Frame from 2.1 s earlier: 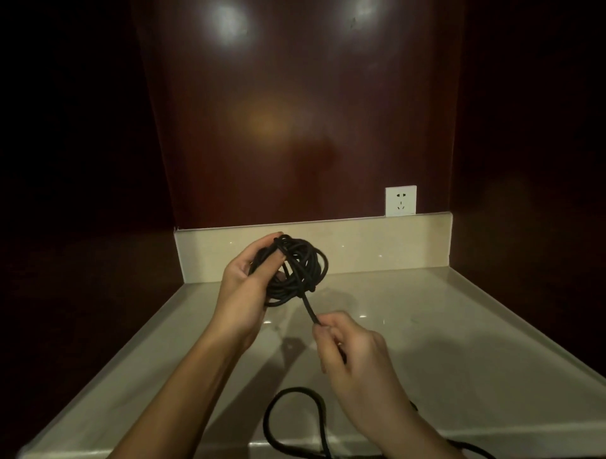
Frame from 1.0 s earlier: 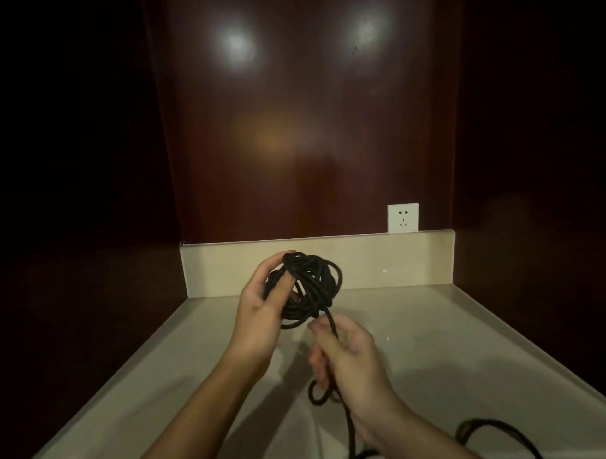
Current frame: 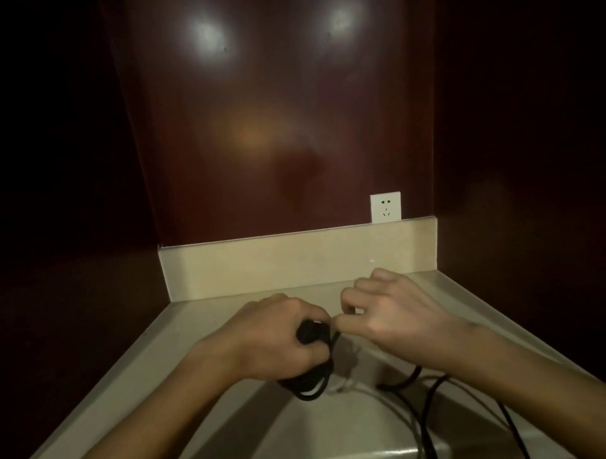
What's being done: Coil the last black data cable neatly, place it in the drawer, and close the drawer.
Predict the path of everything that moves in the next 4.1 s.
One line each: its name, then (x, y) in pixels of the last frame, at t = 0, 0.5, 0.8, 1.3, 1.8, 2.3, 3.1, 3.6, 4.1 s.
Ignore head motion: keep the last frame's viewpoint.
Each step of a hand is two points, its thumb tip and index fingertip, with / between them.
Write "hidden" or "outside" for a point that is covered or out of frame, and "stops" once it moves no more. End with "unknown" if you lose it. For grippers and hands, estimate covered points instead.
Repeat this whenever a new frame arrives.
black data cable: (311, 364) (279, 339) (294, 341) (280, 305) (276, 267) (267, 328) (267, 244) (291, 252) (294, 289)
left hand: (330, 344)/(333, 342) (308, 325)/(311, 306) (316, 322)/(330, 310) (289, 276)/(298, 263) (288, 259)/(276, 240) (291, 305)/(291, 287) (242, 216)/(247, 211) (305, 253)/(282, 217) (315, 282)/(302, 249)
right hand: (360, 325)/(344, 324) (337, 337)/(307, 299) (325, 288)/(321, 265) (322, 283)/(299, 272) (277, 266)/(288, 251) (336, 267)/(319, 256) (301, 284)/(290, 280) (288, 328)/(278, 325) (340, 313)/(340, 312)

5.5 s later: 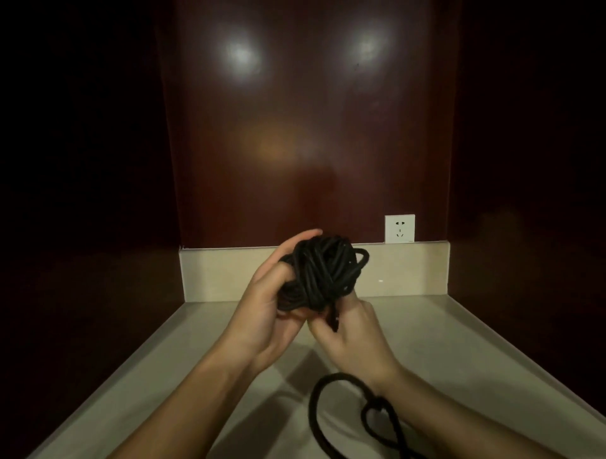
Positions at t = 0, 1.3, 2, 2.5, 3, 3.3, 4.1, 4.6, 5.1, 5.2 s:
black data cable: (322, 273) (296, 358) (247, 294) (240, 312) (253, 301) (227, 317) (321, 380) (370, 380) (324, 338) (312, 313)
left hand: (313, 269)/(325, 234) (320, 340)/(329, 325) (264, 293)/(265, 265) (250, 293)/(247, 276) (265, 294)/(256, 275) (243, 307)/(239, 286) (341, 380)/(372, 339) (382, 420)/(397, 402) (321, 317)/(334, 295) (302, 292)/(312, 270)
right hand: (313, 307)/(315, 292) (336, 309)/(345, 300) (330, 331)/(310, 313) (327, 284)/(314, 297) (287, 299)/(297, 325) (333, 297)/(360, 325) (343, 304)/(346, 316) (356, 299)/(362, 317) (342, 355)/(337, 356) (334, 378)/(332, 359)

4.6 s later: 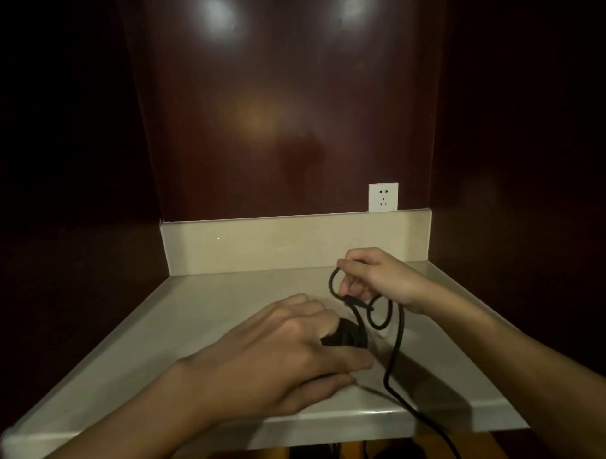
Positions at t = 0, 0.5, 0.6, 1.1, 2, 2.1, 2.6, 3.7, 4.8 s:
black data cable: (347, 335) (302, 297) (290, 274) (276, 282) (251, 306) (256, 314) (242, 295) (253, 289) (248, 238)
left hand: (355, 367)/(370, 352) (295, 275)/(308, 254) (277, 252)/(287, 231) (265, 262)/(264, 248) (239, 281)/(260, 271) (246, 287)/(267, 276) (224, 270)/(251, 258) (231, 254)/(246, 232) (216, 223)/(233, 214)
right hand: (336, 263)/(342, 280) (321, 314)/(317, 315) (312, 334)/(312, 319) (315, 284)/(306, 290) (347, 275)/(342, 262) (350, 276)/(343, 270) (310, 305)/(300, 298) (286, 329)/(281, 313) (275, 292)/(298, 314)

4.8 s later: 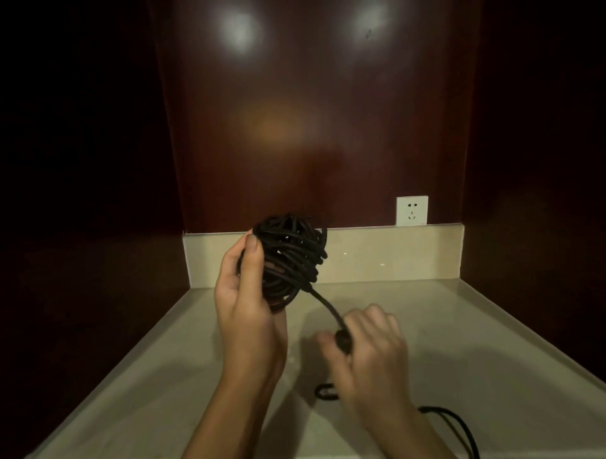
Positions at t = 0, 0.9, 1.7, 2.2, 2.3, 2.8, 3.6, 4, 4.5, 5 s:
black data cable: (286, 259) (270, 275) (352, 407) (328, 383) (309, 372) (327, 336) (301, 295) (268, 283) (275, 281) (315, 237)
left hand: (256, 243)/(269, 232) (240, 259)/(242, 244) (370, 351)/(382, 359) (352, 359)/(352, 342) (328, 345)/(333, 326) (327, 307)/(318, 297) (277, 277)/(299, 259) (240, 269)/(257, 246) (248, 260)/(273, 239) (287, 218)/(301, 205)
right hand: (316, 321)/(338, 344) (368, 317)/(370, 340) (354, 375)/(368, 362) (332, 342)/(327, 311) (341, 341)/(315, 312) (327, 292)/(317, 274) (321, 360)/(309, 339) (354, 358)/(334, 336) (369, 366)/(348, 358) (326, 320)/(314, 286)

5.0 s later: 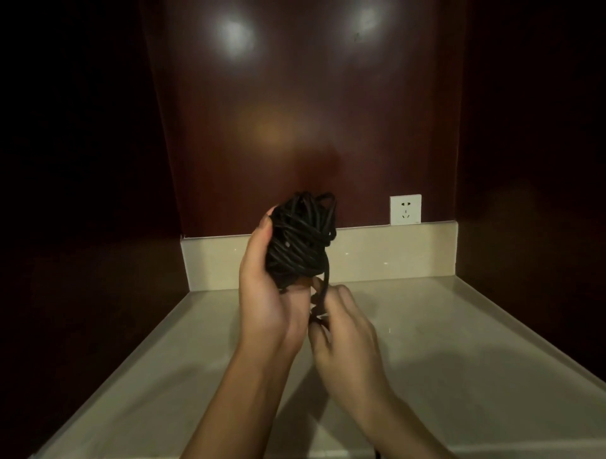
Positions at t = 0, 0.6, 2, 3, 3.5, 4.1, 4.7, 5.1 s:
black data cable: (300, 238) (272, 231) (316, 329) (309, 338) (319, 314) (314, 315) (360, 358) (313, 306)
left hand: (270, 221)/(287, 208) (247, 214)/(271, 201) (334, 326)/(331, 295) (345, 321)/(345, 304) (343, 298)/(343, 272) (327, 296)/(320, 278) (359, 322)/(360, 299) (276, 272)/(299, 271)
right hand: (313, 318)/(301, 286) (330, 351)/(363, 386) (357, 366)/(356, 346) (345, 300)/(353, 332) (351, 334)/(349, 326) (331, 324)/(365, 353) (362, 261)/(368, 294) (303, 356)/(304, 341)

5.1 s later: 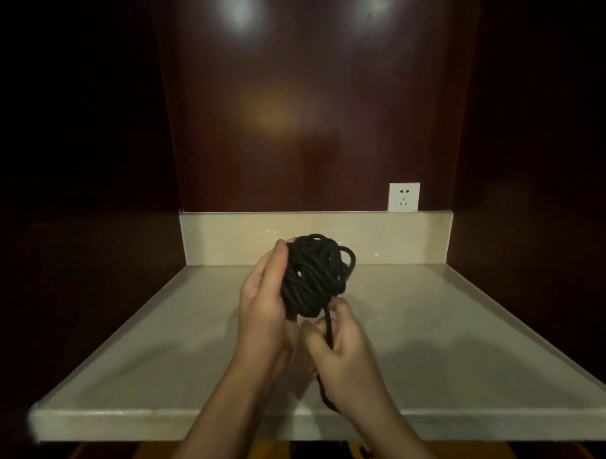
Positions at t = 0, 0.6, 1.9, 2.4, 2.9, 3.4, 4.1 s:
black data cable: (314, 274) (300, 290) (287, 345) (330, 362) (298, 279) (305, 273) (317, 291)
left hand: (282, 239)/(303, 241) (307, 281)/(291, 259) (307, 324)/(303, 307) (339, 334)/(343, 310) (282, 253)/(312, 244) (290, 250)/(324, 251) (307, 266)/(310, 258)
right hand: (303, 320)/(304, 306) (323, 355)/(330, 361) (336, 296)/(339, 302) (337, 275)/(347, 299) (327, 288)/(321, 297) (331, 291)/(333, 306) (322, 336)/(323, 363)

